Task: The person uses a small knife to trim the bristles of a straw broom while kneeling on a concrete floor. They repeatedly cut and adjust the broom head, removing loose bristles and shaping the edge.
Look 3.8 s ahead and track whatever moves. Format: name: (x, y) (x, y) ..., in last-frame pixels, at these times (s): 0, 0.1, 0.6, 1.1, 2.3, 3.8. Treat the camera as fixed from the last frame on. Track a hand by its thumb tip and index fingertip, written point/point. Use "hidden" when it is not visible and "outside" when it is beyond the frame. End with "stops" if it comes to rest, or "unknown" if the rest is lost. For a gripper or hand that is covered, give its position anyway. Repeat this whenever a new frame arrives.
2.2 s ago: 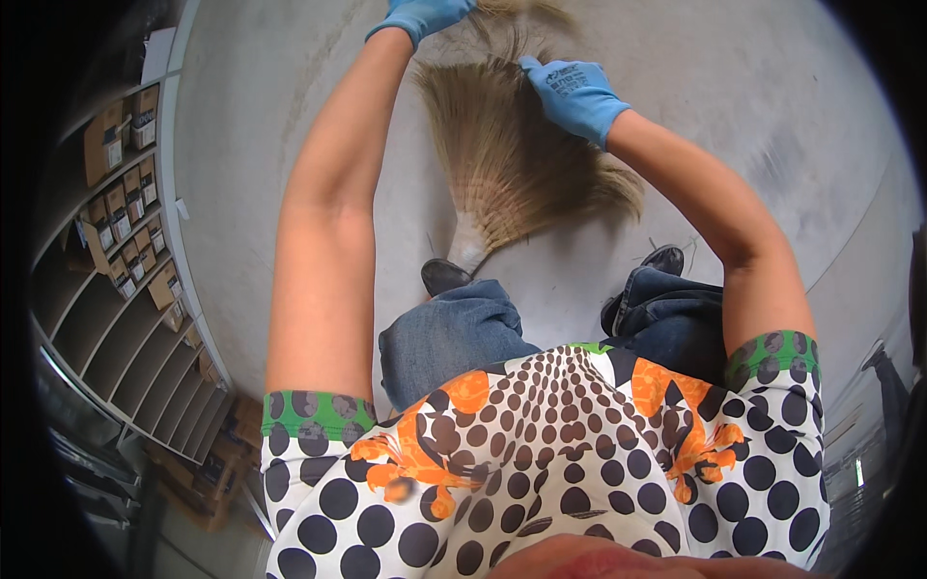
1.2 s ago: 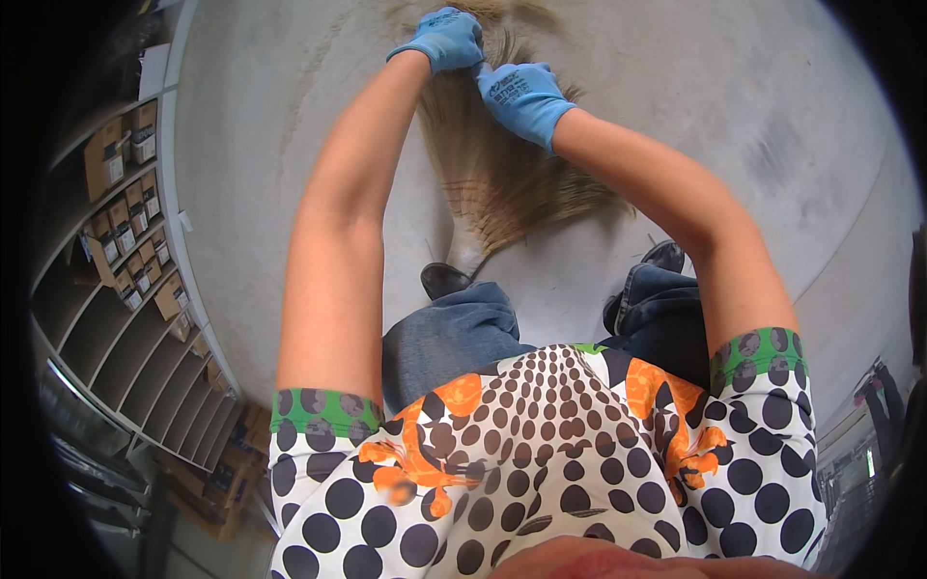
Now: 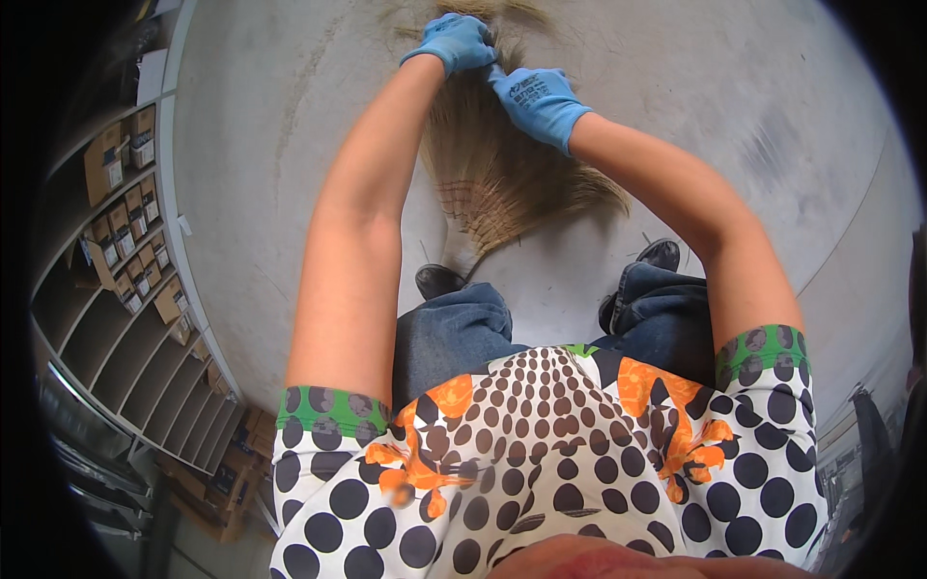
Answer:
small knife: (491, 67) (490, 67) (487, 72) (480, 85) (497, 99) (496, 101)
straw broom: (503, 162) (500, 164) (500, 165) (500, 169) (501, 185) (502, 186)
left hand: (487, 53)/(480, 43) (477, 49)/(462, 31) (498, 138)/(489, 98) (499, 141)/(486, 105) (503, 153)/(489, 112) (500, 155)/(488, 114)
right hand: (512, 91)/(495, 72) (510, 89)/(502, 74) (516, 97)/(498, 73) (513, 100)/(496, 82) (535, 122)/(513, 97) (531, 122)/(513, 99)

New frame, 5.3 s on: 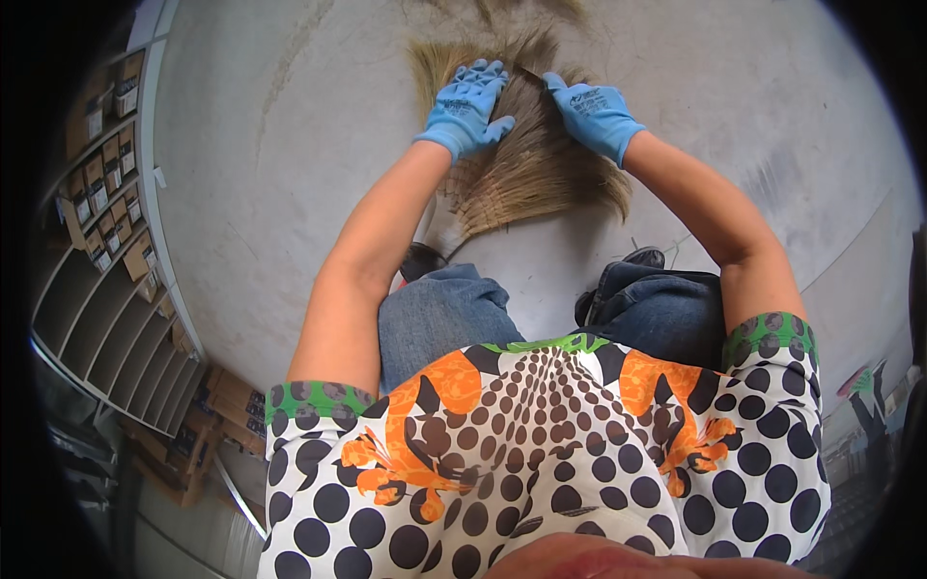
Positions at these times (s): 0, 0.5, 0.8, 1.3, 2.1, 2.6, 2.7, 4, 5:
small knife: (536, 77) (507, 58) (525, 78) (540, 69) (523, 74) (512, 73) (514, 74) (517, 68) (516, 63)
right hand: (572, 104)/(553, 73) (543, 87)/(524, 58) (560, 107)/(542, 78) (572, 104)/(554, 69) (561, 114)/(538, 75) (547, 104)/(530, 73) (547, 105)/(533, 75) (553, 97)/(534, 67) (551, 94)/(531, 64)

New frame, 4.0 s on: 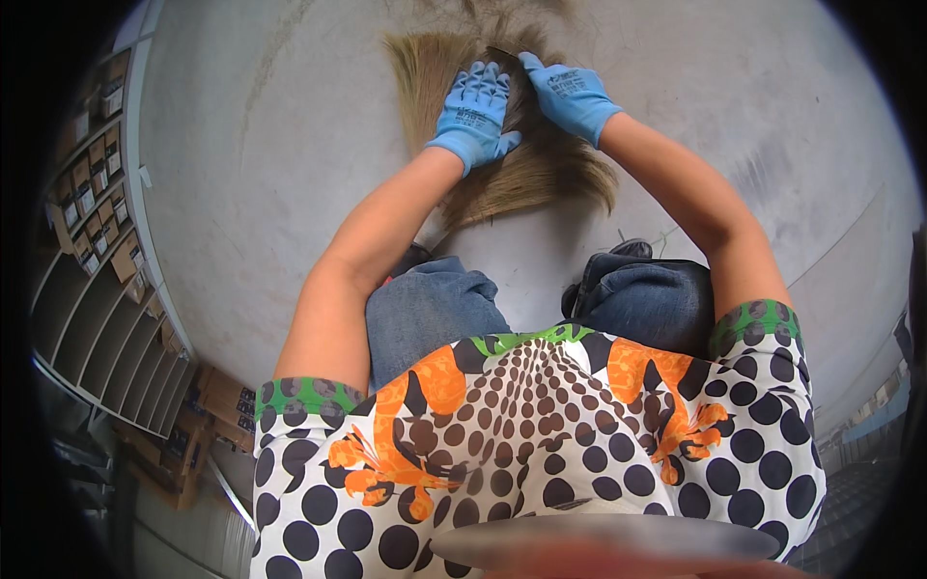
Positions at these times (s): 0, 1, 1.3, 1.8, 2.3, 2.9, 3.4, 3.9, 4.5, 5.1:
small knife: (510, 55) (509, 51) (501, 53) (541, 92) (509, 54) (552, 93) (516, 60) (544, 88) (542, 96) (488, 48)
right hand: (546, 84)/(527, 54) (544, 82)/(524, 51) (535, 82)/(518, 53) (572, 124)/(555, 90) (545, 84)/(526, 54) (587, 125)/(568, 92) (551, 94)/(533, 62) (575, 126)/(559, 90) (572, 131)/(557, 95) (536, 79)/(503, 46)

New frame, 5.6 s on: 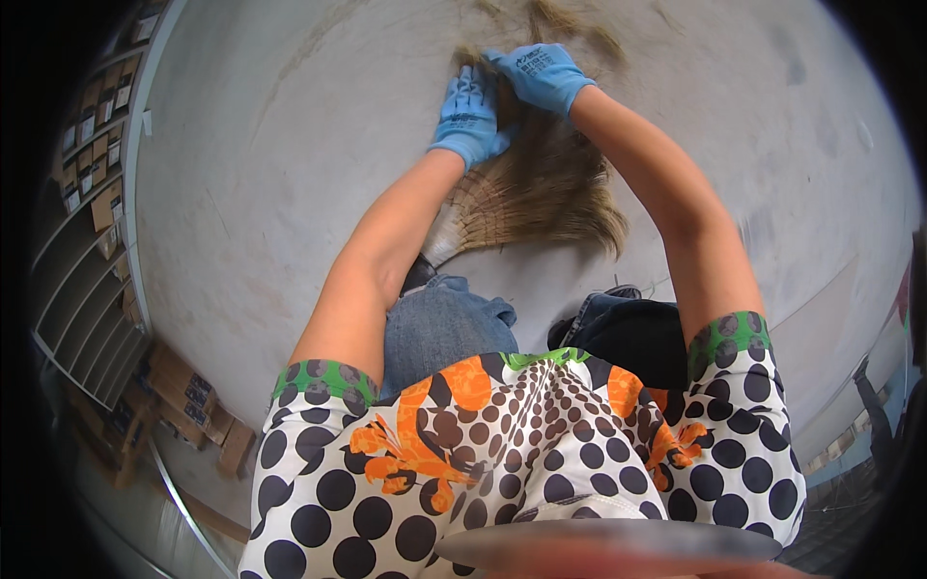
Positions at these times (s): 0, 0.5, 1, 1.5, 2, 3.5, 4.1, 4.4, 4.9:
small knife: (479, 54) (513, 70) (486, 56) (586, 78) (544, 114) (533, 85) (528, 84) (514, 70) (557, 105)
left hand: (511, 127)/(487, 70) (514, 125)/(485, 70) (517, 125)/(488, 69) (505, 120)/(478, 70) (526, 168)/(529, 113) (517, 146)/(501, 89) (505, 140)/(490, 88) (511, 140)/(498, 84) (513, 139)/(498, 85)
right hand: (514, 70)/(491, 53) (549, 92)/(529, 72) (517, 67)/(496, 53) (608, 113)/(593, 81) (566, 158)/(557, 115) (562, 120)/(548, 93) (561, 118)/(543, 86) (546, 95)/(532, 71) (588, 134)/(572, 104)

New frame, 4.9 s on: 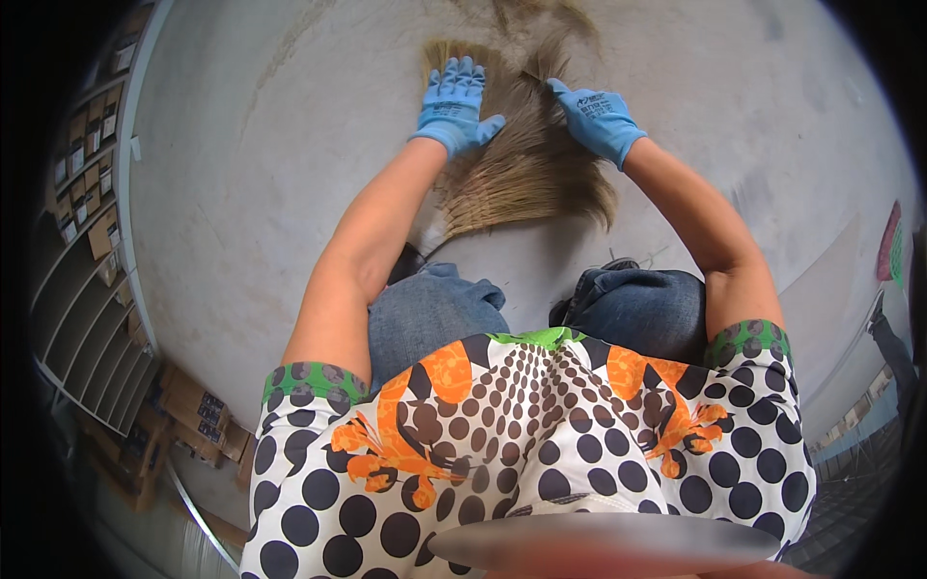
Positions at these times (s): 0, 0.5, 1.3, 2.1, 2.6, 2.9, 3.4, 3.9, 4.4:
small knife: (540, 80) (512, 59) (544, 61) (527, 75) (549, 98) (564, 118) (524, 84) (561, 118) (539, 87)
left hand: (499, 119)/(478, 66) (499, 119)/(478, 65) (537, 153)/(533, 95) (532, 162)/(524, 98) (529, 164)/(527, 95) (518, 159)/(515, 91) (515, 157)/(513, 90) unknown
right hand: (575, 106)/(555, 78) (543, 88)/(528, 64) (575, 100)/(556, 62) (559, 112)/(545, 80) (578, 133)/(567, 103) (592, 156)/(580, 119) (549, 113)/(541, 89) (587, 156)/(574, 122) (566, 125)/(555, 95)

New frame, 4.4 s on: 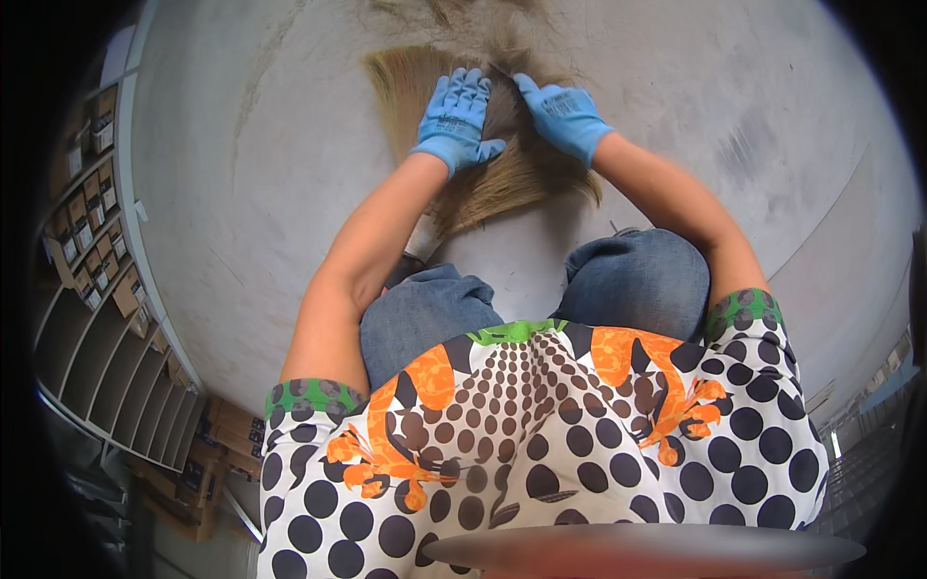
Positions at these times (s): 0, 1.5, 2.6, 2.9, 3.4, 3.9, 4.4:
small knife: (507, 74) (510, 65) (541, 58) (518, 71) (490, 90) (499, 80) (548, 127)
left hand: (500, 142)/(484, 79) (501, 136)/(487, 74) (498, 116)/(478, 62) (523, 148)/(513, 89) (518, 160)/(511, 97) (515, 166)/(502, 102) (511, 163)/(498, 100)
right hand: (542, 105)/(525, 78) (539, 94)/(521, 65) (557, 96)/(549, 62) (549, 110)/(532, 72) (522, 135)/(501, 95) (528, 109)/(515, 82) (577, 160)/(562, 129)

